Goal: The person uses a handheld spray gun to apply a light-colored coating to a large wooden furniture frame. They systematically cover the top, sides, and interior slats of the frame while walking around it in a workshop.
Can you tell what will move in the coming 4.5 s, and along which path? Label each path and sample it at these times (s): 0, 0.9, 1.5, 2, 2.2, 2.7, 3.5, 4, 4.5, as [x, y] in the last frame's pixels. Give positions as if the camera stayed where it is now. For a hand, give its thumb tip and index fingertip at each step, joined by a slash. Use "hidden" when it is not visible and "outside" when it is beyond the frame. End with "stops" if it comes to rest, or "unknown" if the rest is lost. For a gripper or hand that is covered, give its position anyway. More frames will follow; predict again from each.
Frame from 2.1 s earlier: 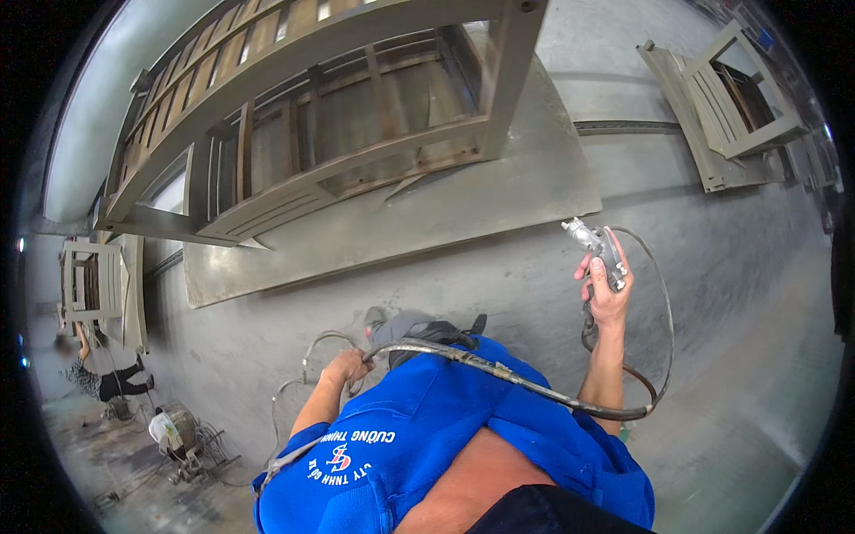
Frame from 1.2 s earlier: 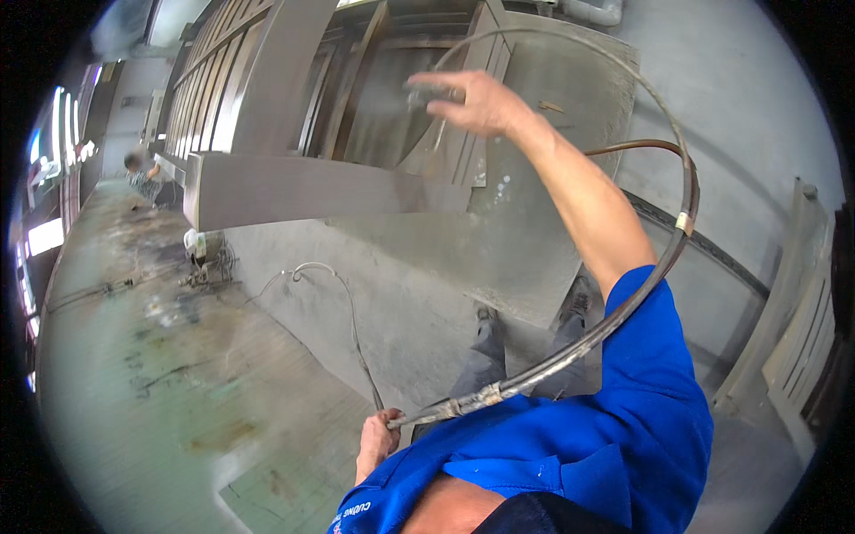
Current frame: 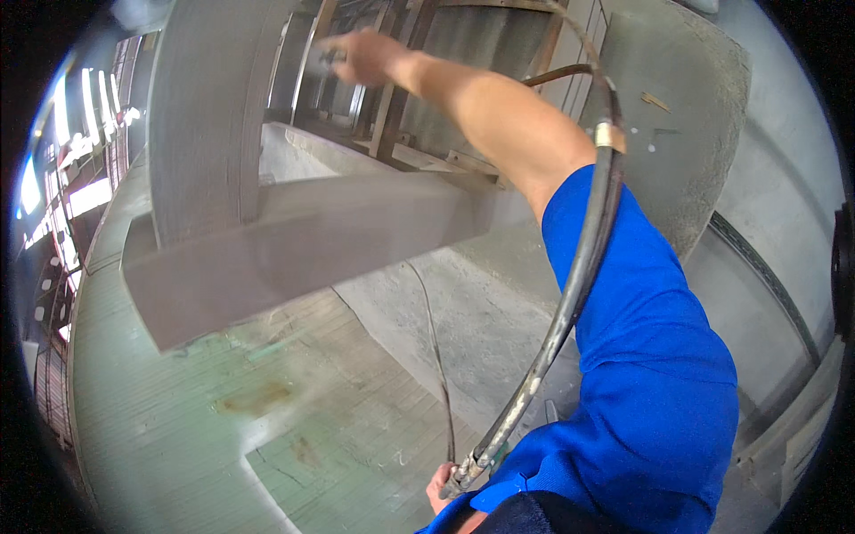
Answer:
metal spray gun: [333, 55] [363, 61] [381, 65] [389, 1] [380, 39] [704, 114] [379, 148] [414, 93] hidden
paint-stained spray hose: [561, 327] [596, 343] [577, 308] [581, 311] [591, 340] [590, 453] [413, 382] [437, 309] [411, 287]
left hand: [456, 477]/[457, 475] [437, 454]/[437, 458] [440, 453]/[440, 454] [440, 455]/[441, 455] [445, 453]/[447, 456] [447, 424]/[445, 430] [310, 402]/[318, 403] [323, 355]/[330, 363] [330, 358]/[335, 366]
right hand: [336, 70]/[318, 53] outside [382, 73]/[370, 56] [394, 3]/outside [376, 46]/[360, 24] [694, 126]/[691, 119] [372, 159]/[375, 128] [410, 106]/[405, 88] [432, 23]/[426, 5]

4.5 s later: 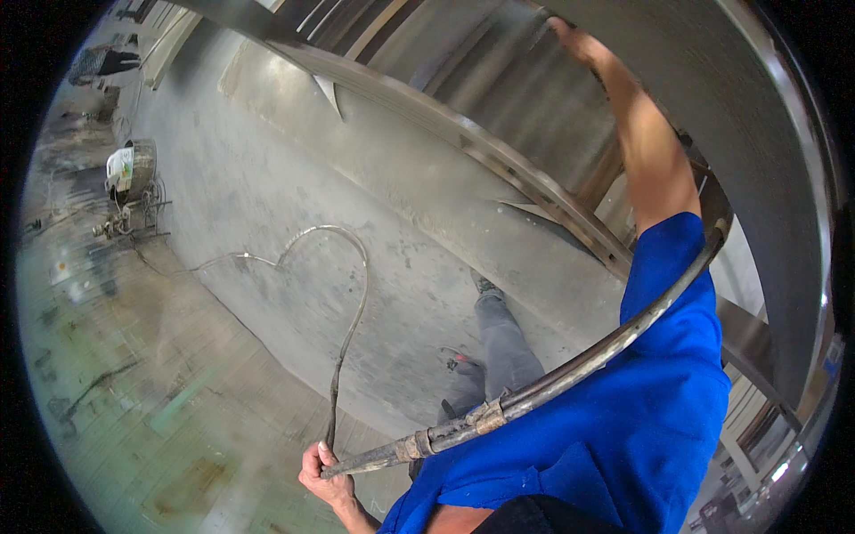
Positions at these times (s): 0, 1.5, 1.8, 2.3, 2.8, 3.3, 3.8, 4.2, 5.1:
metal spray gun: hidden [388, 18] outside [367, 84] [577, 387] [628, 465] [657, 501] [693, 525] [683, 487]
paint-stained spray hose: [588, 363] [505, 318] [482, 290] [464, 419] [458, 430] [480, 471] [541, 458] [596, 432] [497, 494]
left hand: [318, 443]/[324, 449] [334, 453]/[330, 451] [343, 464]/[333, 461] [265, 395]/[270, 400] [295, 312]/[297, 313] [363, 356]/[353, 359] [466, 345]/[454, 337] [465, 354]/[455, 346] [330, 442]/[327, 437]
right hand: [555, 21]/[556, 1] [377, 30]/[377, 9] outside [360, 115]/[358, 64] [563, 392]/[588, 375] [622, 467]/[640, 457] [653, 501]/[668, 498] [688, 521]/[701, 518] [675, 489]/[694, 476]

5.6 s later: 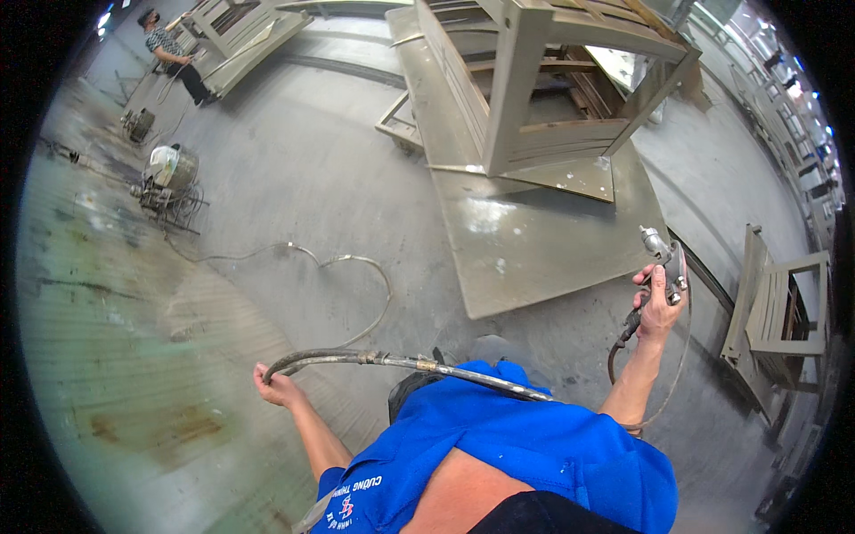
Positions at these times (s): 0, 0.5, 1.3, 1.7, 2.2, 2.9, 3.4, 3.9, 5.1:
metal spray gun: [668, 264] [631, 217] [594, 119] [570, 91] [583, 72] [565, 28] [599, 35] [624, 50] [620, 86]
paint-stained spray hose: [454, 372] [408, 306] [353, 160] [348, 147] [398, 141] [468, 103] [487, 102] [515, 116] [454, 97]
left hand: [258, 367]/[259, 365] [199, 306]/[201, 309] [185, 186]/[187, 190] [190, 157]/[194, 162] [282, 121]/[282, 125] [304, 147]/[303, 158] [317, 136]/[308, 145] [330, 127]/[321, 134] [330, 95]/[327, 105]
right hand: [659, 269]/[672, 250] [621, 211]/[633, 201] [585, 115]/[601, 116] [559, 87]/[573, 88] [569, 63]/[591, 64] [559, 24]/[571, 26] [594, 26]/[603, 28] [623, 48]/[629, 46] [612, 79]/[630, 87]

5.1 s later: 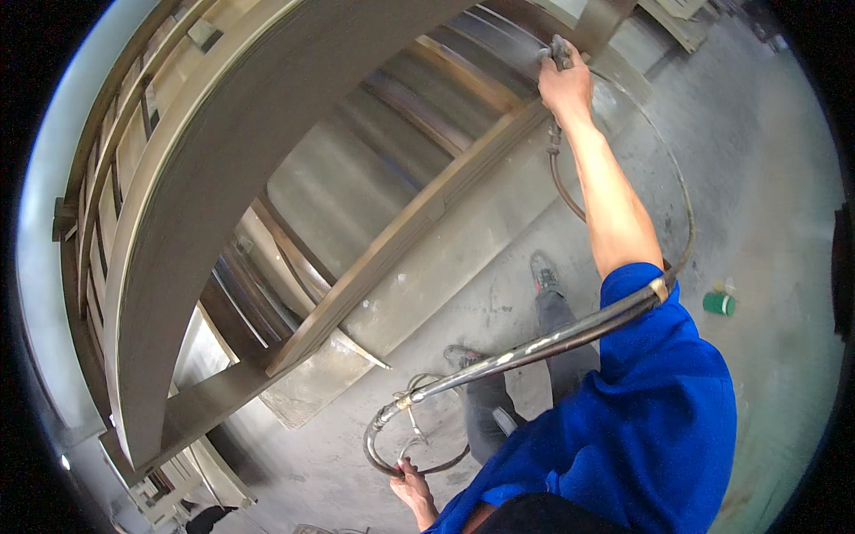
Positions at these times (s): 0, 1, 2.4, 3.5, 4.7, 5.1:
metal spray gun: [558, 55] [547, 81] [378, 223] hidden [345, 118] [273, 207]
paint-stained spray hose: [548, 344] [536, 396] [418, 490] [529, 376] [547, 394] [569, 402]
left hand: [401, 459]/[409, 460] [395, 460]/[404, 463] [371, 504]/[382, 506] [463, 489]/[469, 491] [485, 495]/[493, 495] [509, 490]/[514, 487]
right hand: [545, 58]/[558, 41] [516, 71]/[530, 39] [355, 214]/[371, 172] [369, 57]/[360, 32] [326, 135]/[342, 115] [269, 218]/[267, 195]

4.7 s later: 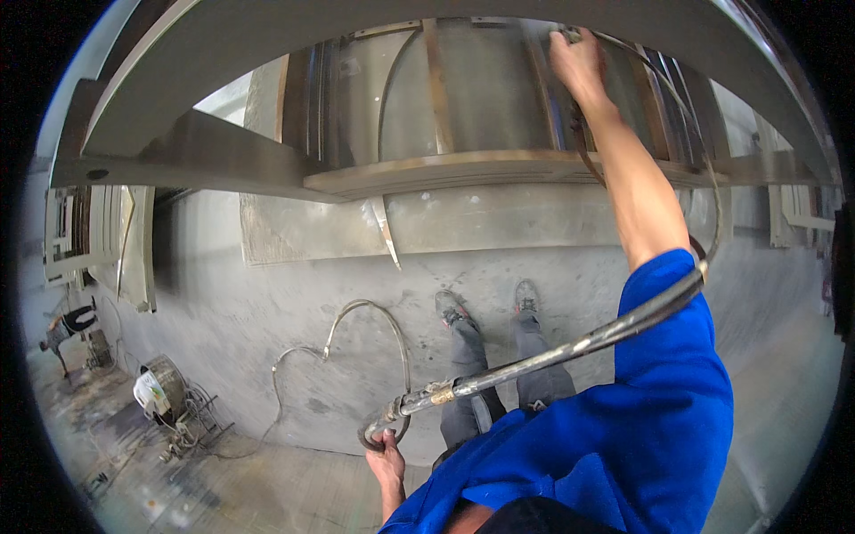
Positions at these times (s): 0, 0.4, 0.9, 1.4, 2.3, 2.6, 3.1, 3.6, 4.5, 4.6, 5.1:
metal spray gun: [570, 36] [458, 28] [427, 20] [556, 29] [518, 34] [568, 75] [513, 28] [532, 26] [561, 57] [588, 66] [600, 33]
paint-stained spray hose: [561, 354] [582, 370] [498, 333] [561, 355] [665, 312] [717, 304] [689, 292] [707, 292] [751, 305] [745, 302] [739, 326]
left hand: [388, 432]/[392, 436] [414, 440]/[417, 440] [393, 443]/[401, 443] [407, 438]/[413, 439] [528, 453]/[526, 456] [563, 441]/[563, 448] [585, 456]/[584, 455] [591, 460]/[593, 463] [604, 448]/[605, 453] [603, 450]/[605, 454] [592, 448]/[595, 453]
right hand: [550, 30]/[566, 32] [449, 31]/[461, 18] [408, 27]/[426, 24] [539, 29]/[547, 19] [520, 34]/[518, 36] [570, 90]/[550, 74] [512, 39]/[510, 34] [531, 32]/[522, 20] [586, 46]/[563, 24] [576, 38]/[556, 18] outside

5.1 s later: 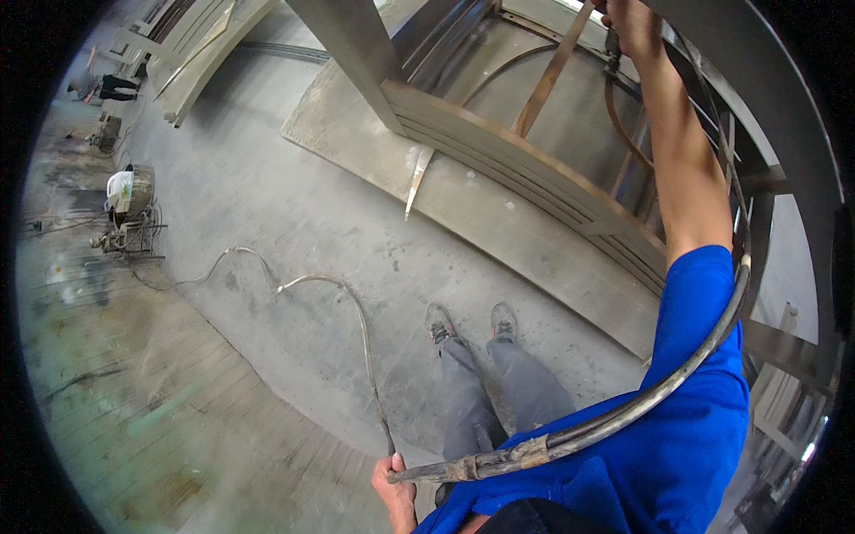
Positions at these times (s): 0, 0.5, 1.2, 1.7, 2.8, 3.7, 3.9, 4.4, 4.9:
metal spray gun: [612, 33] [616, 28] [773, 184] [715, 103] [747, 454] [819, 313] [808, 307] [810, 270] [821, 279]
paint-stained spray hose: [628, 414] [576, 399] [537, 421] [583, 402] [636, 514] [765, 452] [767, 433] [772, 413] [784, 414]
left hand: [396, 455]/[398, 464] [362, 448]/[343, 446] [326, 401]/[328, 396] [336, 407]/[338, 401] [544, 461]/[539, 453] [712, 503]/[705, 503] [724, 493]/[718, 494] [728, 498]/[720, 501] [718, 503]/[713, 504]
right hand: outside [606, 4]/[602, 6] [761, 160]/[752, 165] [730, 98]/[736, 92] [745, 454]/[753, 438] [818, 318]/[824, 302] [806, 315]/[813, 298] [809, 277]/[814, 259] [819, 285]/[824, 269]

